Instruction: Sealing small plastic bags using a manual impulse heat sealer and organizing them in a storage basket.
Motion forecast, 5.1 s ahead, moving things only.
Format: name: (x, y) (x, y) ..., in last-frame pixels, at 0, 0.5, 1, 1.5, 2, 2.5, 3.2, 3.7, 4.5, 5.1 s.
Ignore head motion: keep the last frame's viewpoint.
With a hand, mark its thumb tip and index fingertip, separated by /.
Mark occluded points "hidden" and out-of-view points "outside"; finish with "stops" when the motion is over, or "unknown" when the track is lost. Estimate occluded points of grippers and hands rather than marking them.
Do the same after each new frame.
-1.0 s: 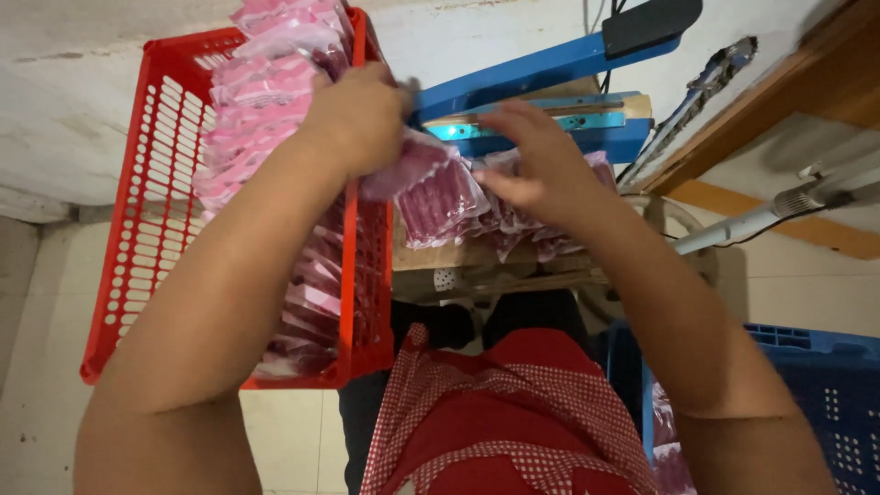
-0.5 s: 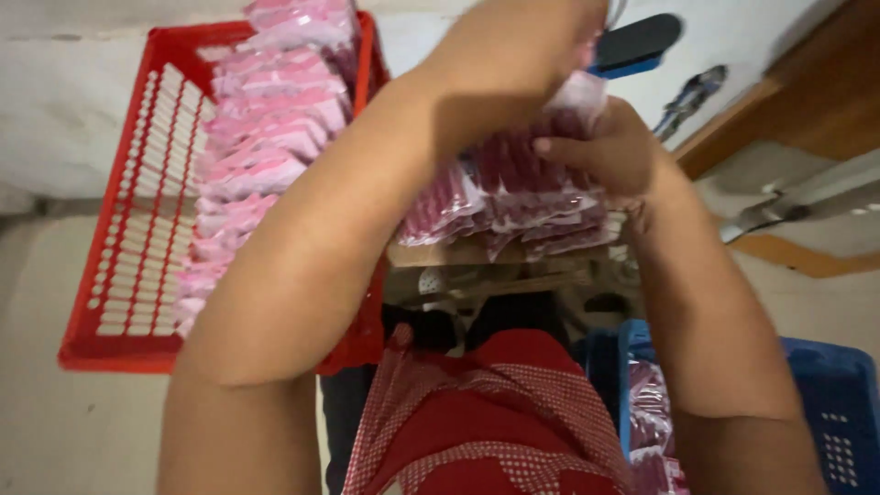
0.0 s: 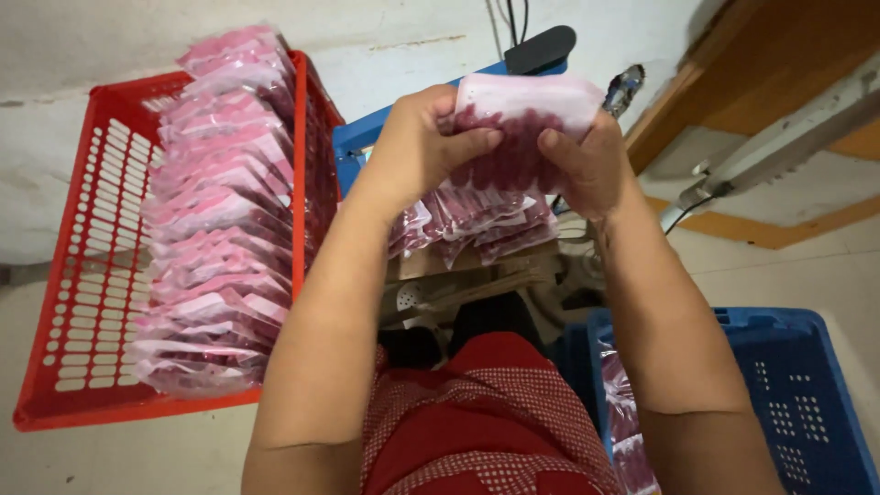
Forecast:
small plastic bag of dark red sticks: (520, 133) (502, 147) (521, 160) (493, 178) (471, 162) (468, 164) (473, 176) (473, 174) (475, 171) (467, 173)
blue heat sealer lever with black handle: (465, 83) (465, 83) (465, 83) (465, 83) (465, 83) (465, 83) (454, 119) (460, 116) (456, 125) (457, 127)
left hand: (499, 138)/(491, 127) (462, 112)/(463, 109) (471, 128)/(480, 128) (443, 153)/(446, 156) (436, 160)/(418, 149) (427, 58)/(422, 68) (497, 86)/(481, 114) (499, 69)/(484, 98) (496, 76)/(481, 96) (482, 35)/(470, 79)
right hand: (543, 136)/(518, 94) (566, 112)/(550, 132) (511, 205)/(502, 151) (509, 174)/(501, 167) (482, 152)/(476, 163) (481, 160)/(472, 159) stops

